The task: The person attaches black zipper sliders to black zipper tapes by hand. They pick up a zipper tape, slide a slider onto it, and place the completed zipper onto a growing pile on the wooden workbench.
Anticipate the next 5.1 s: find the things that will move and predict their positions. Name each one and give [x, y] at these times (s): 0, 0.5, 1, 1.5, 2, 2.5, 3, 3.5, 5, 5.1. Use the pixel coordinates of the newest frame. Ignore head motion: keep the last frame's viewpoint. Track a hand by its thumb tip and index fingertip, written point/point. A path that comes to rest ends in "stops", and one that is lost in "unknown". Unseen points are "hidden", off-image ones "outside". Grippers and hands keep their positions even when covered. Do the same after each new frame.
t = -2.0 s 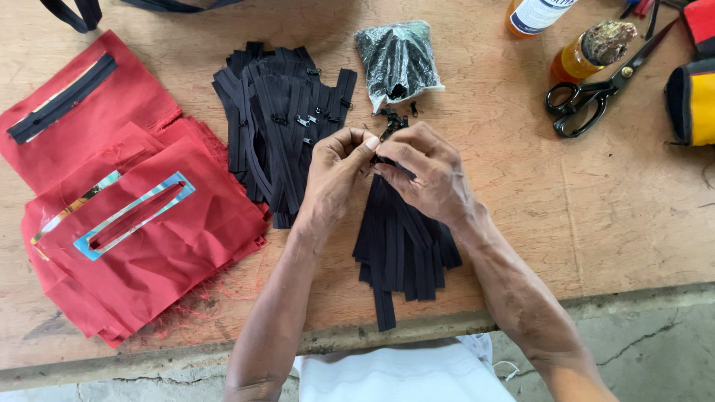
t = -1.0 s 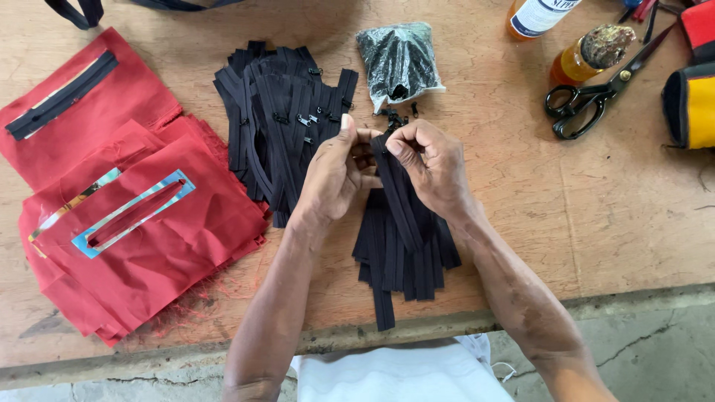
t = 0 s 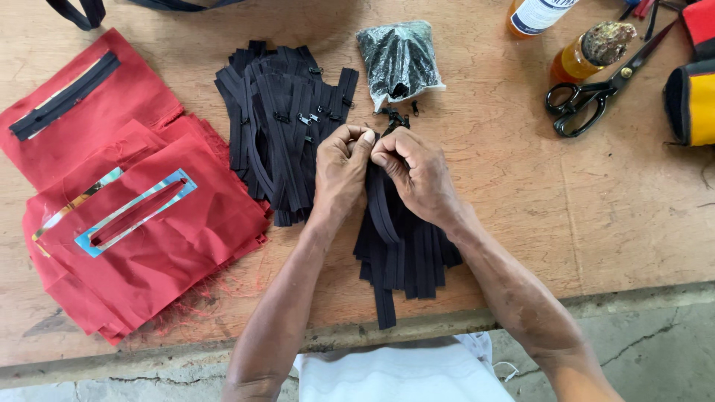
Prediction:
black zipper tape: [377, 192] [331, 129] [319, 135] stops
black zipper tape: hidden [395, 221] [395, 221] [397, 218] [402, 218] [404, 221] [406, 224] [406, 223] [408, 216] [408, 215]
left hand: [374, 128]/[378, 131] [331, 121]/[329, 106] [297, 127]/[292, 96] [319, 136]/[252, 64] [386, 143]/[385, 128] [374, 138]/[377, 128] [371, 222]/[360, 203] [367, 223]/[364, 207] [394, 161]/[397, 155] [392, 162]/[395, 152]
right hand: [373, 155]/[381, 156] [444, 99]/[440, 98] [403, 187]/[404, 166] [397, 178]/[402, 171] [399, 186]/[397, 171] [398, 195]/[392, 176] [399, 197]/[393, 174] [399, 193]/[397, 174] [420, 102]/[406, 93] [417, 105]/[413, 93]

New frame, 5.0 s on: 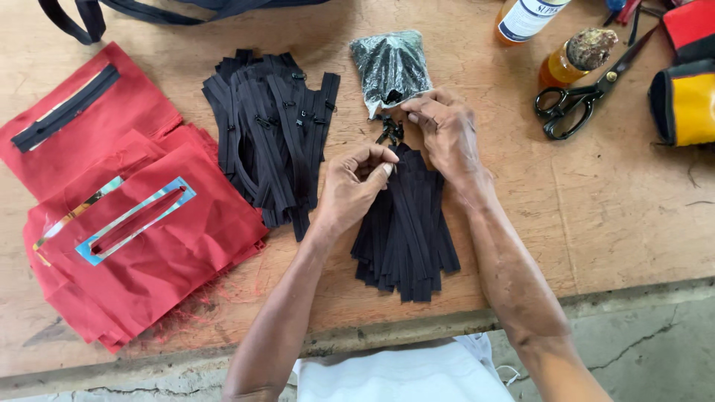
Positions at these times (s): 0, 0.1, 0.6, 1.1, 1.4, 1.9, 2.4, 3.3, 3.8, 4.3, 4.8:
black zipper tape: [406, 220] [405, 219] [398, 205] [399, 209] [399, 210] [396, 213] [393, 204] [402, 203] stops
black zipper slider: hidden hidden [425, 118] [383, 153] [387, 150] [385, 153] [377, 148] [384, 154] [384, 157] [387, 158] [389, 156]
left hand: [391, 166]/[394, 160] [388, 167]/[391, 158] [381, 155]/[379, 146] [382, 159]/[365, 137] [384, 160]/[367, 135] [382, 160]/[363, 137] [374, 154]/[360, 132] [380, 158]/[379, 144] [381, 159]/[382, 149] stops
right hand: [414, 108]/[401, 100] [412, 111]/[407, 99] [426, 110]/[423, 112] [392, 154]/[392, 145] [394, 149]/[391, 139] [392, 152]/[386, 143] [390, 154]/[384, 144] [394, 153]/[392, 160] stops

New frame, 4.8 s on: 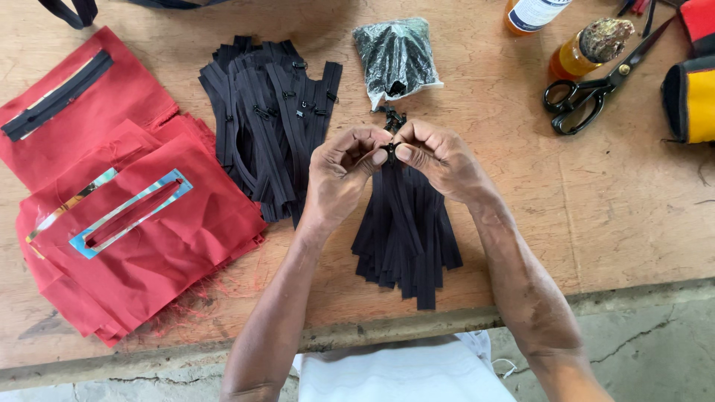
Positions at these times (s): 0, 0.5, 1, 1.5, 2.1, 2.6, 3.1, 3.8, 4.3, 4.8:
black zipper tape: [401, 201] [401, 202] [403, 201] [405, 201] [407, 201] [407, 200] [401, 204] [384, 193] [385, 195] [395, 196]
black zipper slider: [391, 148] [390, 149] [394, 150] [395, 149] [395, 153] [394, 147] [378, 160] [376, 156] [379, 157] [392, 159]
left hand: [385, 155]/[388, 138] [385, 155]/[388, 141] [388, 157]/[392, 142] [390, 156]/[393, 142] [390, 155]/[393, 144] [388, 154]/[382, 129] [373, 143]/[376, 144] [344, 123]/[368, 135] [340, 126]/[372, 142] [361, 132]/[389, 146]
right hand: [397, 151]/[396, 155] [397, 150]/[398, 156] [401, 153]/[399, 155] [401, 151]/[399, 154] [398, 151]/[398, 153] [400, 149]/[400, 148] [376, 174]/[381, 148] [380, 152]/[382, 154] [382, 152]/[382, 151] [398, 154]/[395, 154]

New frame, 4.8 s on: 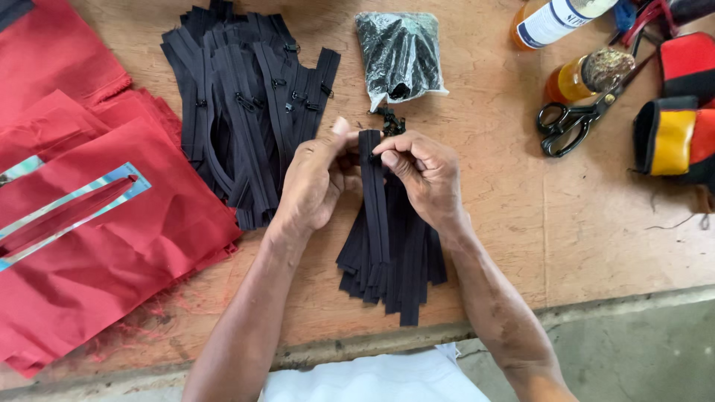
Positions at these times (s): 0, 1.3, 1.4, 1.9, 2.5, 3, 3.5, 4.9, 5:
black zipper tape: [374, 197] [346, 172] [326, 151] [275, 136] stops
black zipper tape: hidden [366, 216] [366, 216] [366, 216] [366, 216] [366, 216] [366, 216] [357, 183] [361, 184]
black zipper slider: [374, 157] [346, 127] [321, 119] [304, 119] [284, 118] stops
left hand: [344, 125]/[371, 143] [345, 134]/[343, 116] [329, 140]/[328, 109] [276, 124]/[273, 89] [364, 173]/[358, 167] [364, 170]/[358, 167] [365, 165]/[359, 163] [329, 124]/[332, 116] [341, 130]/[340, 119]
right hand: [382, 154]/[379, 153] [422, 120]/[421, 113] [415, 128]/[413, 121] [362, 184]/[361, 158] [374, 181]/[382, 139] [370, 183]/[378, 148] [388, 143]/[389, 137] [355, 150]/[356, 142] [365, 147]/[360, 140]

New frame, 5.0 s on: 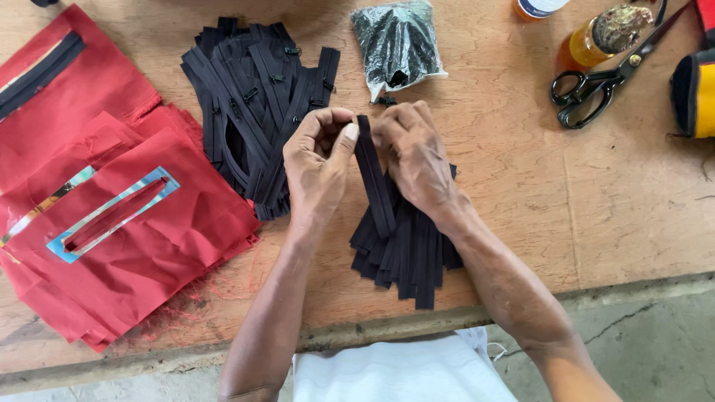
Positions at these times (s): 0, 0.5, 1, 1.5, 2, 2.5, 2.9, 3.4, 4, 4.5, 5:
black zipper tape: [374, 176] [383, 181] [390, 189] [390, 191] [388, 184] [387, 192] [376, 194] [380, 194] [386, 194] stops
black zipper slider: hidden [395, 143] [386, 138] [386, 140] [377, 135] [382, 145] [383, 148] [388, 148] stops
left hand: [354, 127]/[352, 117] [370, 137]/[358, 116] [383, 147]/[368, 114] [383, 147]/[365, 121] [372, 140]/[367, 121] [375, 149]/[375, 132] [378, 149]/[381, 133] [381, 152]/[383, 134] [383, 153]/[386, 134] [383, 153]/[387, 136] [381, 151]/[376, 126]
right hand: [380, 142]/[374, 135] [406, 136]/[403, 131] [394, 134]/[390, 126] [393, 139]/[390, 130] [393, 142]/[388, 133] [403, 145]/[399, 139] [397, 151]/[393, 153] [400, 148]/[395, 149] [400, 146]/[395, 147] stops

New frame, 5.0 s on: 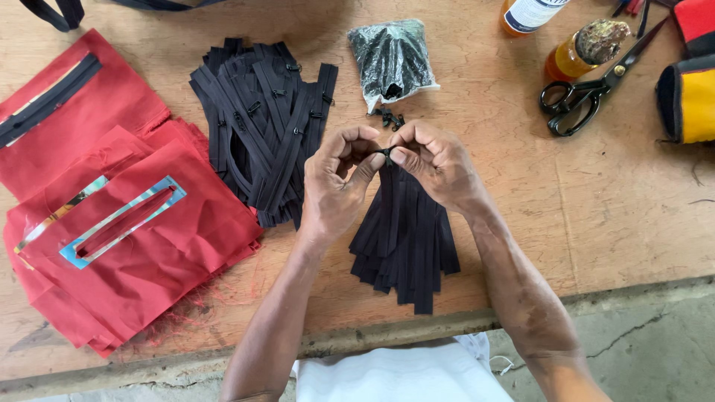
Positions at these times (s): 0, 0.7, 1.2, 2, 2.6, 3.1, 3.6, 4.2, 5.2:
black zipper tape: [390, 202] [391, 199] [381, 209] [379, 194] [373, 194] [360, 145] [299, 98] stops
black zipper tape: hidden hidden hidden hidden hidden [405, 238] [405, 238] [405, 238] [394, 222]
black zipper slider: [388, 153] [384, 147] [382, 151] [378, 157] [368, 163] hidden hidden hidden [305, 101]
left hand: [381, 161]/[375, 137] [375, 152]/[368, 133] [364, 144]/[366, 149] [327, 124]/[362, 146] [363, 139]/[364, 139] [368, 145]/[366, 140] [300, 135]/[299, 100] [303, 124]/[292, 97] [376, 158]/[377, 160]
right hand: [395, 156]/[393, 152] [387, 181]/[391, 146] [372, 177]/[379, 159] [379, 149]/[385, 153] [368, 162]/[374, 161] [425, 114]/[421, 117] [419, 154]/[419, 145] [402, 190]/[408, 182] [386, 162]/[399, 131]

